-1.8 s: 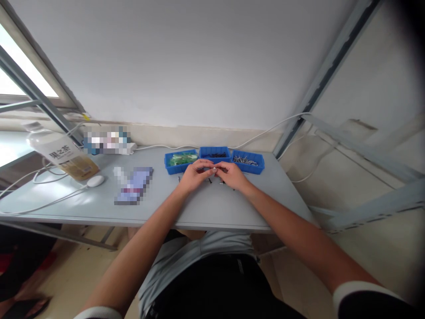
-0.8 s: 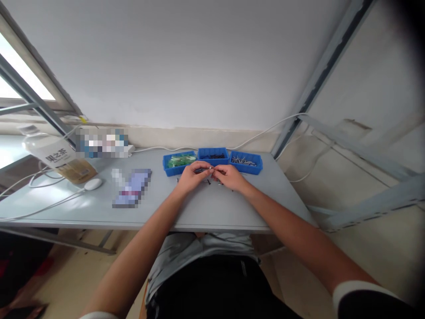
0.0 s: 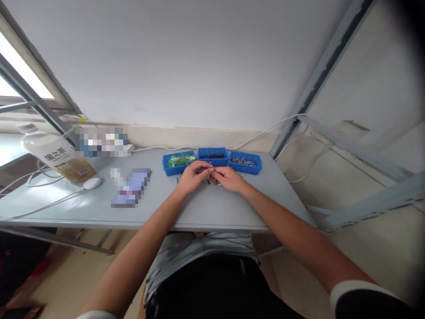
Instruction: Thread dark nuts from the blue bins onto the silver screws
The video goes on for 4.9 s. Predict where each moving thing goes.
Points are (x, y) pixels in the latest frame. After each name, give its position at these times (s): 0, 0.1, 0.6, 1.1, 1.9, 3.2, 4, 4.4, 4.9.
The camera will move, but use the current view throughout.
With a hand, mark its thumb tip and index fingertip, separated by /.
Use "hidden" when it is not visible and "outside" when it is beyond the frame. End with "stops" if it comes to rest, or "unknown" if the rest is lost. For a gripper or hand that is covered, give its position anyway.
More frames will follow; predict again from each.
silver screw with dark nut: (212, 167) (215, 160) (223, 166) (240, 182) hidden hidden hidden hidden hidden
left hand: (212, 170)/(212, 167) (211, 168)/(211, 164) (208, 169)/(210, 166) (208, 171)/(210, 169) (196, 191)/(187, 173) (204, 196)/(200, 176) (190, 200)/(199, 191) (215, 171)/(219, 168) (221, 164)/(222, 161)
right hand: (211, 172)/(211, 181) (213, 166)/(211, 174) (224, 166)/(224, 167) (250, 188)/(243, 187) (230, 178)/(230, 167) (229, 199)/(223, 176) (222, 167)/(222, 165) (220, 167)/(217, 167) (221, 164)/(221, 173)

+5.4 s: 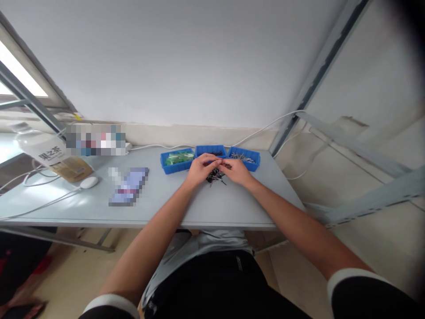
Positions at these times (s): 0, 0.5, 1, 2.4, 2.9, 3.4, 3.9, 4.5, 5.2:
silver screw: (220, 162) (218, 162) (220, 164) (220, 164) (219, 165) (219, 165) (231, 156) hidden hidden
left hand: (220, 161)/(221, 161) (218, 163)/(217, 161) (221, 167)/(221, 163) (220, 165)/(220, 162) (220, 167)/(220, 164) (219, 167)/(222, 164) (214, 158)/(213, 152) stops
right hand: (218, 165)/(218, 169) (218, 164)/(218, 172) (219, 165)/(215, 164) (217, 169)/(219, 176) (219, 167)/(218, 171) (220, 166)/(216, 168) (235, 149)/(231, 155) (213, 183)/(210, 173) (219, 166)/(218, 166)

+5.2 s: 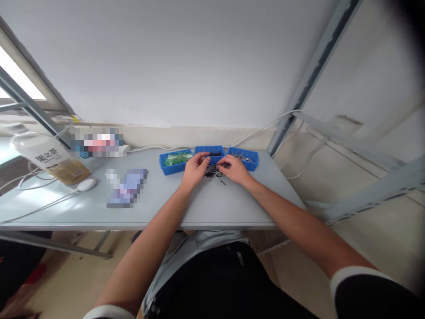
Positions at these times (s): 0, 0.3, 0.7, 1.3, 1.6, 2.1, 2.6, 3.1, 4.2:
left hand: (210, 158)/(210, 155) (213, 162)/(213, 158) (216, 162)/(216, 162) (217, 162)/(216, 158) (217, 164)/(216, 161) stops

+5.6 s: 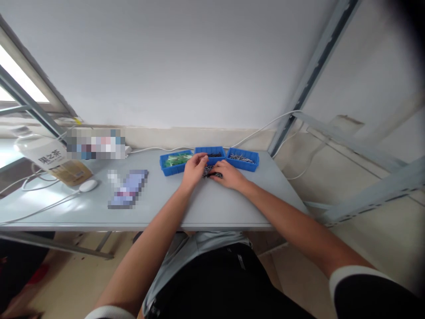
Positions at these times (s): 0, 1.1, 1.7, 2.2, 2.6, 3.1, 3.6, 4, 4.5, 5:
left hand: (207, 157)/(208, 155) (215, 165)/(216, 165) stops
right hand: (211, 178)/(208, 175) (216, 166)/(217, 166) (216, 166)/(214, 167) (216, 167)/(214, 168) (216, 167)/(214, 165) (217, 162)/(214, 166) (216, 165)/(213, 166) (216, 167)/(213, 169) (215, 166)/(215, 171) (216, 165)/(213, 167)

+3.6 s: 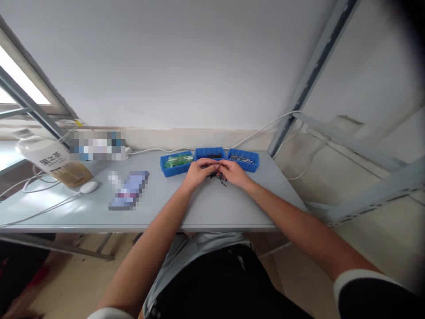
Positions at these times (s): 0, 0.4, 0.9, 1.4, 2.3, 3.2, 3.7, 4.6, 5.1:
left hand: (218, 166)/(218, 163) (218, 166)/(216, 162) (218, 165)/(217, 163) (218, 167)/(219, 163) (217, 165)/(216, 162) (216, 165)/(218, 160) (215, 166)/(217, 162) (217, 166)/(214, 154) (203, 163)/(207, 154)
right hand: (216, 166)/(213, 167) (216, 168)/(214, 170) (216, 167)/(216, 172) (217, 166)/(214, 168) (216, 165)/(214, 165) (224, 157)/(214, 162) (218, 162)/(216, 165) (216, 165)/(216, 164) (214, 172)/(214, 167)

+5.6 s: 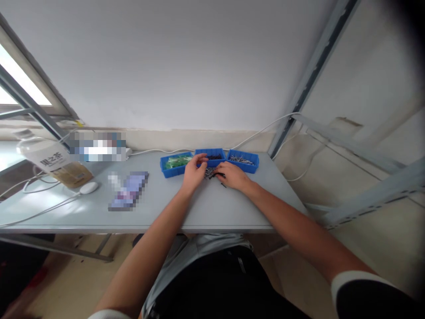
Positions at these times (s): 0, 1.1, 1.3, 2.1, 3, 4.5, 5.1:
left hand: (206, 163)/(207, 155) (213, 167)/(218, 162) (213, 165)/(216, 162) (217, 167)/(210, 161) (216, 165)/(216, 163) (217, 168)/(217, 165) (216, 164)/(215, 158)
right hand: (217, 175)/(212, 174) (217, 167)/(216, 166) (217, 168)/(214, 167) (218, 165)/(217, 164) (216, 167)/(215, 166) stops

